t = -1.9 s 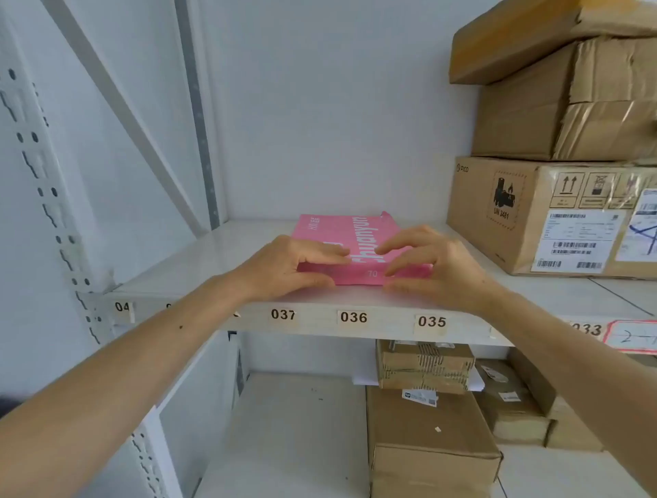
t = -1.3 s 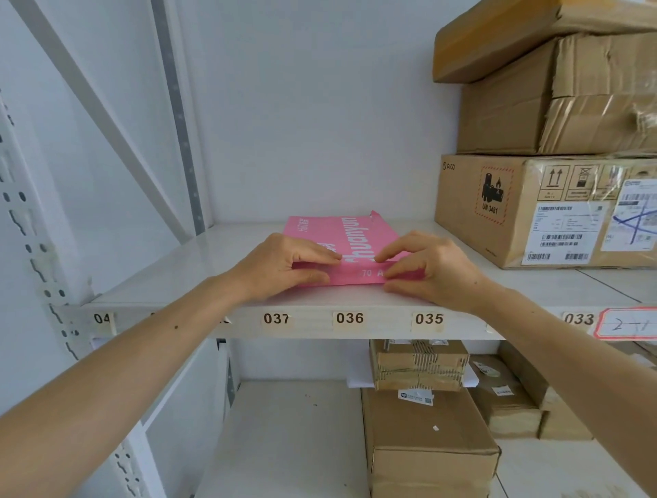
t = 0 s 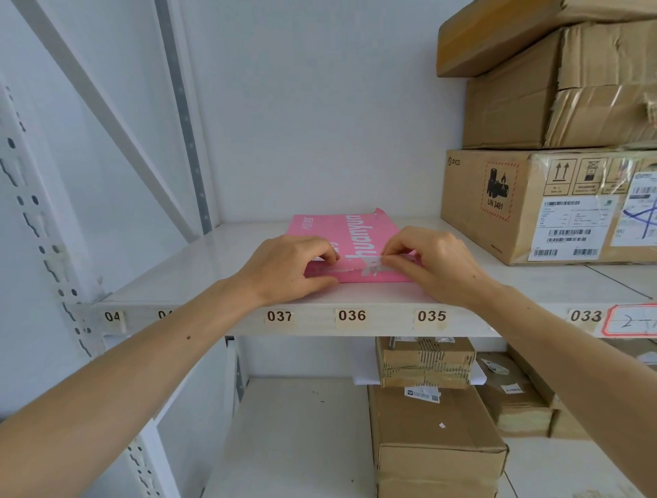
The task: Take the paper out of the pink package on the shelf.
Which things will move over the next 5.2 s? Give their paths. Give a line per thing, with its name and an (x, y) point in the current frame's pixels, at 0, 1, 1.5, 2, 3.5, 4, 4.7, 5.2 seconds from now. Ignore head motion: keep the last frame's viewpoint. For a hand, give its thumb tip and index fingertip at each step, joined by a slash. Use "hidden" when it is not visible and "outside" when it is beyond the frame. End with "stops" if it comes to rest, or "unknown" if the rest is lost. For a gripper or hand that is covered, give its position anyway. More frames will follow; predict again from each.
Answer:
stack of white paper sheets: hidden hidden hidden (338, 261) (322, 294) (333, 345) (363, 406) (386, 466)
left hand: (336, 276)/(332, 263) (329, 255)/(339, 241) (342, 283)/(346, 239) (343, 289)/(344, 232) (247, 269)/(247, 280) (275, 347)/(282, 345) (259, 442)/(279, 428) outside/(270, 470)
right hand: (385, 257)/(387, 258) (391, 256)/(375, 262) (366, 260)/(369, 269) (359, 261)/(358, 256) (379, 310)/(385, 313) (380, 420)/(382, 369) (444, 433)/(441, 416) outside/(487, 467)

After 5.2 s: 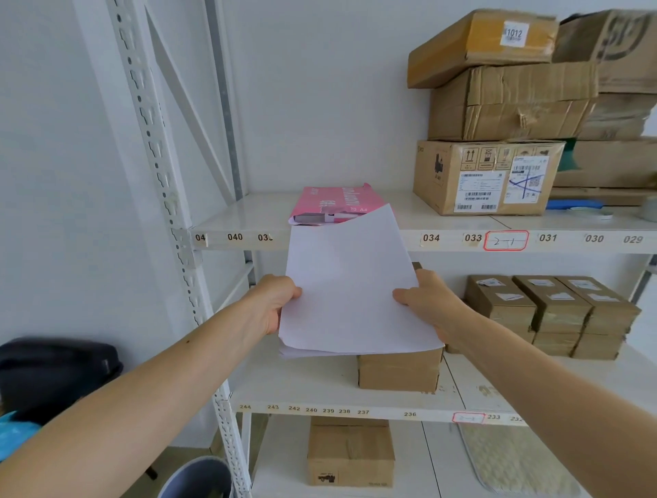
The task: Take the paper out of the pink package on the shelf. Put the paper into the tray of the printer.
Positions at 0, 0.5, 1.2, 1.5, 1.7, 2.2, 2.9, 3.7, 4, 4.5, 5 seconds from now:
stack of white paper sheets: (351, 282) (394, 274) (569, 277) outside outside outside outside outside outside outside outside
left hand: (296, 298)/(299, 292) (339, 286)/(342, 279) (498, 283)/(511, 283) (583, 270)/(595, 264) (650, 277)/outside outside outside outside outside outside outside
right hand: (395, 290)/(395, 284) (444, 282)/(445, 273) (638, 305)/(638, 293) outside outside outside outside outside outside outside outside

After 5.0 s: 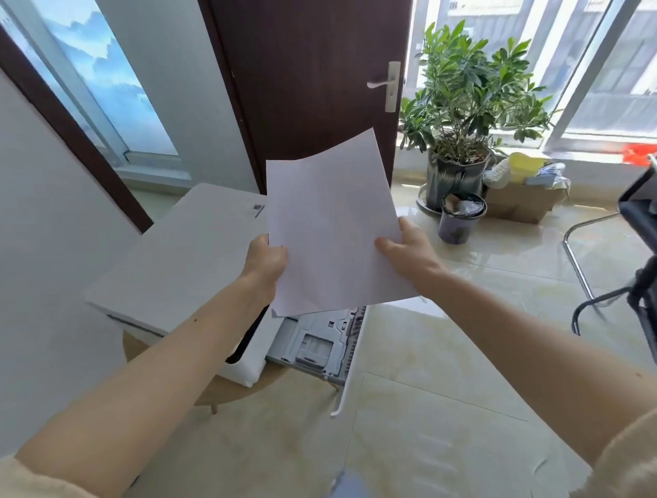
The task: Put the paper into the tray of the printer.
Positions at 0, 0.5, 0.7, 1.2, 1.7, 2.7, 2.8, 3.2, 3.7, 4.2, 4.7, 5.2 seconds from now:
stack of white paper sheets: (334, 228) (327, 185) (321, 173) (304, 177) (265, 198) (328, 292) (339, 299) (360, 308) (356, 312) (335, 311) (323, 312) (318, 313)
left hand: (283, 254)/(294, 246) (293, 210)/(301, 202) (289, 199)/(295, 192) (285, 207)/(286, 202) (256, 232)/(250, 224) (350, 334)/(341, 327) (360, 339)/(352, 333) (375, 345)/(368, 339) (358, 349)/(352, 343) (349, 354)/(346, 358) (324, 352)/(318, 355) (331, 362)/(322, 364)
right hand: (381, 238)/(381, 229) (369, 187)/(369, 182) (360, 173)/(359, 169) (337, 164)/(332, 163) (297, 177)/(285, 178) (352, 265)/(348, 264) (362, 271)/(359, 270) (377, 284)/(372, 283) (372, 288)/(375, 291) (356, 285)/(354, 291) (354, 288)/(354, 287) (344, 290)/(348, 290)

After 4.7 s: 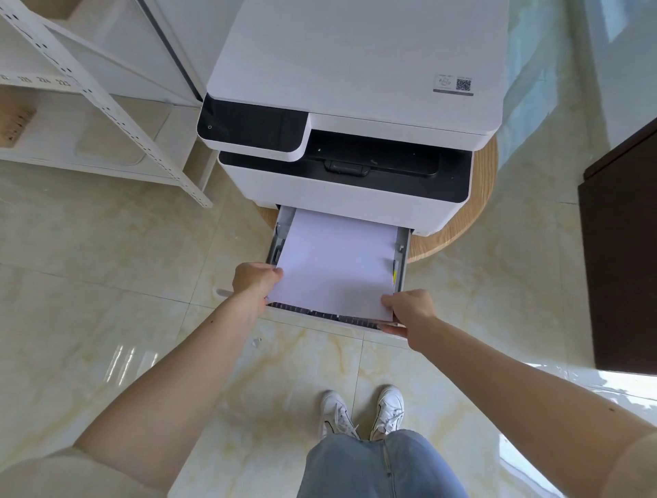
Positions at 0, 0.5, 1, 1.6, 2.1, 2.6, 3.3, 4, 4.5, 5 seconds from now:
left hand: (281, 271)/(280, 266) (274, 283)/(274, 273) (281, 281)/(279, 276) (316, 338)/(320, 306) (314, 332)/(319, 304) (320, 326)/(321, 303) (283, 263)/(276, 253) (280, 265)/(279, 268) (293, 286)/(279, 260) (277, 317)/(272, 255)
right hand: (385, 305)/(385, 305) (380, 290)/(379, 295) (389, 314)/(382, 304) (389, 315)/(383, 310) (387, 308)/(383, 317) (383, 307)/(398, 313) (388, 276)/(392, 280) (386, 276)/(384, 285) (365, 293)/(391, 281) (362, 337)/(397, 275)

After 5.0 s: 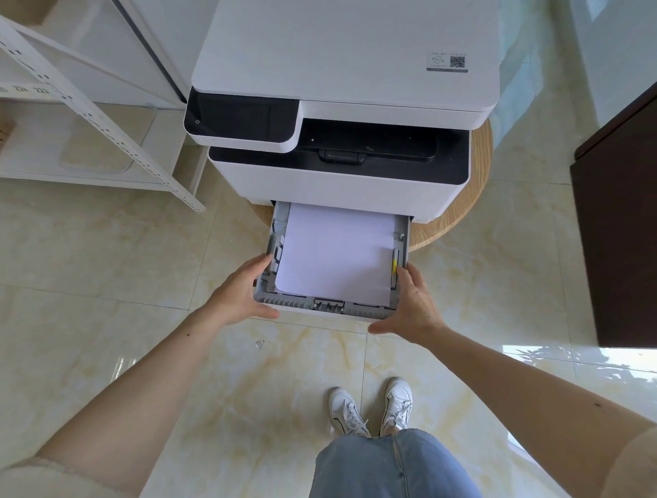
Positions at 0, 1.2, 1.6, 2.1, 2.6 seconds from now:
gray printer paper tray: (334, 263) (338, 221) (340, 216) (335, 213) (340, 215)
left hand: (280, 315)/(270, 253) (278, 227)/(235, 177) (279, 212)/(230, 182) (275, 200)/(220, 176) (256, 197)/(221, 182)
right hand: (368, 329)/(399, 264) (387, 245)/(446, 198) (389, 229)/(450, 190) (394, 212)/(454, 188) (438, 211)/(454, 209)

